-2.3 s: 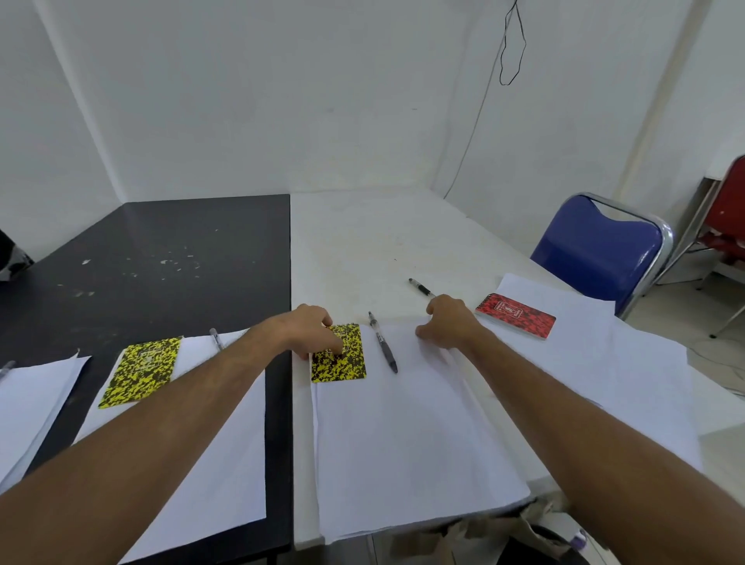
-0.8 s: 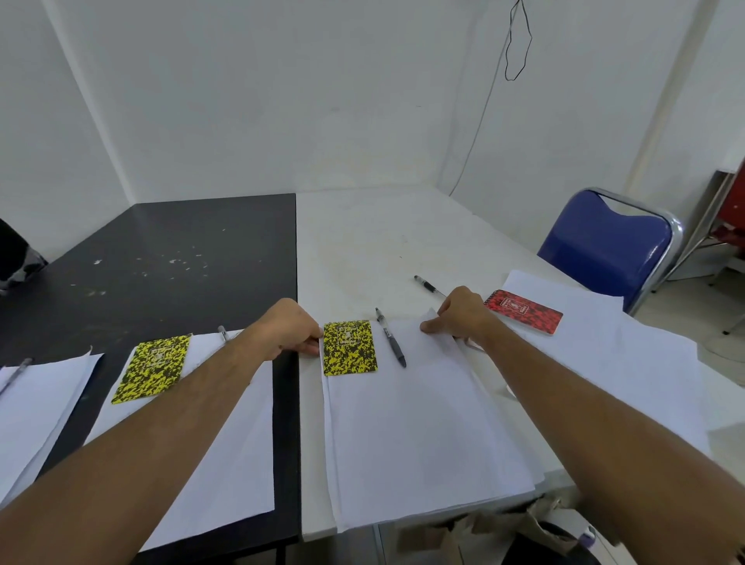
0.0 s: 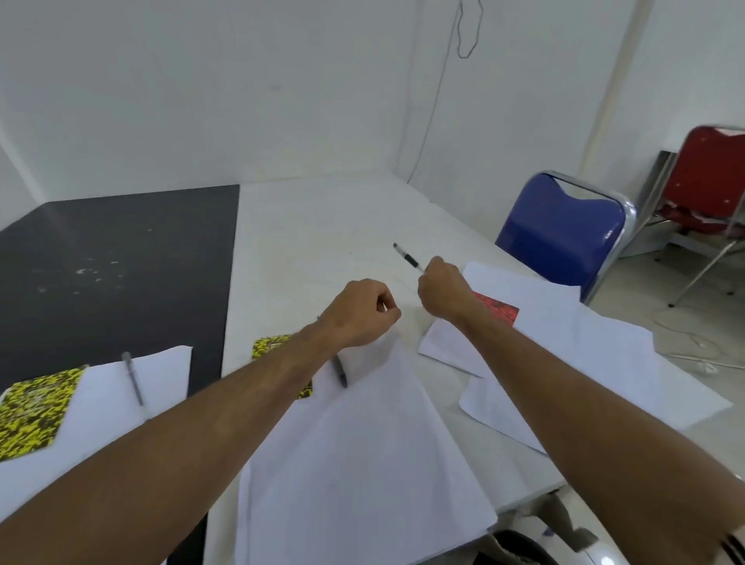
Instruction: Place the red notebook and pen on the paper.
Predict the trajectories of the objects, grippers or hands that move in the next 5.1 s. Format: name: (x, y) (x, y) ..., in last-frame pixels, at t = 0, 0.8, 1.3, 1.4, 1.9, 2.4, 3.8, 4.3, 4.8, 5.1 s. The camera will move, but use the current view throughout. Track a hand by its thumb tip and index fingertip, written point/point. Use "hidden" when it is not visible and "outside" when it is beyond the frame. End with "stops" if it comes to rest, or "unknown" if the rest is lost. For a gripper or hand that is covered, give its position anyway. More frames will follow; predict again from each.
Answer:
red patterned notebook: (494, 309) (491, 295) (416, 274) (398, 283) (324, 308) (335, 304) (502, 366) (509, 371) (400, 309) (263, 321)
black pen: (414, 263) (506, 268) (450, 248) (446, 246) (405, 282) (396, 370) stops
loose white paper sheets: (559, 350) (559, 350) (559, 350) (559, 350) (559, 350) (559, 350) (610, 408) (615, 405) (582, 340) (466, 334)
left hand: (396, 309)/(391, 314) (463, 297)/(438, 291) (407, 261)/(423, 266) (391, 261)/(403, 274) (321, 275)/(345, 304) (329, 270)/(353, 295) (494, 327)/(504, 351) (502, 333)/(510, 353) (375, 273)/(395, 285) (249, 247)/(278, 273)
right hand: (430, 278)/(431, 281) (493, 283)/(505, 288) (440, 261)/(442, 284) (434, 261)/(435, 280) (406, 294)/(404, 300) (412, 332)/(438, 332) (620, 391)/(669, 409) (616, 391)/(640, 384) (635, 349)/(622, 326) (537, 332)/(527, 316)

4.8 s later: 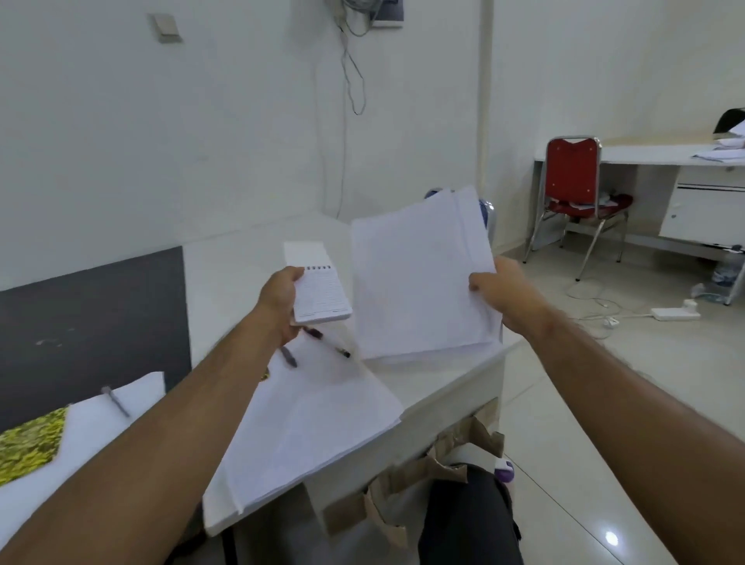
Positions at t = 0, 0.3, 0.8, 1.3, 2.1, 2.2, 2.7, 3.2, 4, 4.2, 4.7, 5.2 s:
red patterned notebook: (318, 289) (223, 309) (159, 304) (82, 298) (130, 321) (136, 322) (168, 318) (350, 291) (379, 299) stops
black pen: (327, 341) (327, 341) (327, 341) (327, 341) (327, 341) (327, 341) (327, 341) (327, 341) (327, 341) (315, 328) (391, 271) (396, 275)
loose white paper sheets: (421, 277) (329, 278) (158, 357) (176, 386) (206, 382) (208, 384) (241, 385) (416, 326) (426, 314) stops
left hand: (302, 274)/(318, 280) (206, 267)/(230, 286) (162, 281)/(165, 286) (88, 298)/(108, 292) (137, 315)/(133, 308) (143, 313)/(135, 309) (176, 310)/(170, 305) (330, 287)/(337, 282) (338, 289)/(335, 294) (302, 293)/(305, 295) (363, 285)/(352, 288) (386, 295)/(386, 297)
right hand: (474, 286)/(466, 274) (405, 283)/(399, 276) (279, 325)/(282, 315) (293, 327)/(278, 321) (285, 316)/(284, 319) (271, 312)/(275, 319) (282, 294)/(284, 296) (417, 273)/(421, 272) (332, 322)/(342, 323) (331, 337)/(337, 331) (403, 280)/(405, 282) (416, 290)/(409, 295)

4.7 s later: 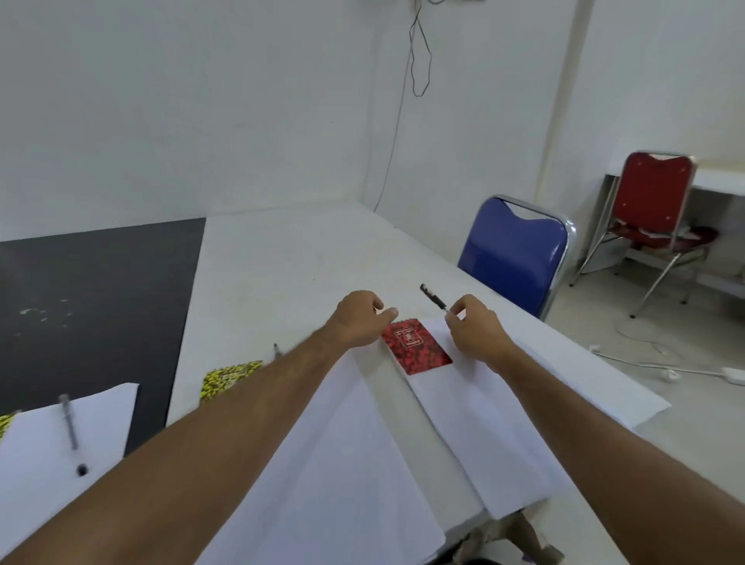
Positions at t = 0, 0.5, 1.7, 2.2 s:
black pen: (440, 303) (442, 309) (430, 317) (442, 324)
left hand: (396, 309)/(382, 308) (423, 323)/(422, 324) stops
right hand: (449, 311)/(451, 312) (463, 325)/(452, 328) (441, 322)/(445, 329) (456, 329)/(462, 327)

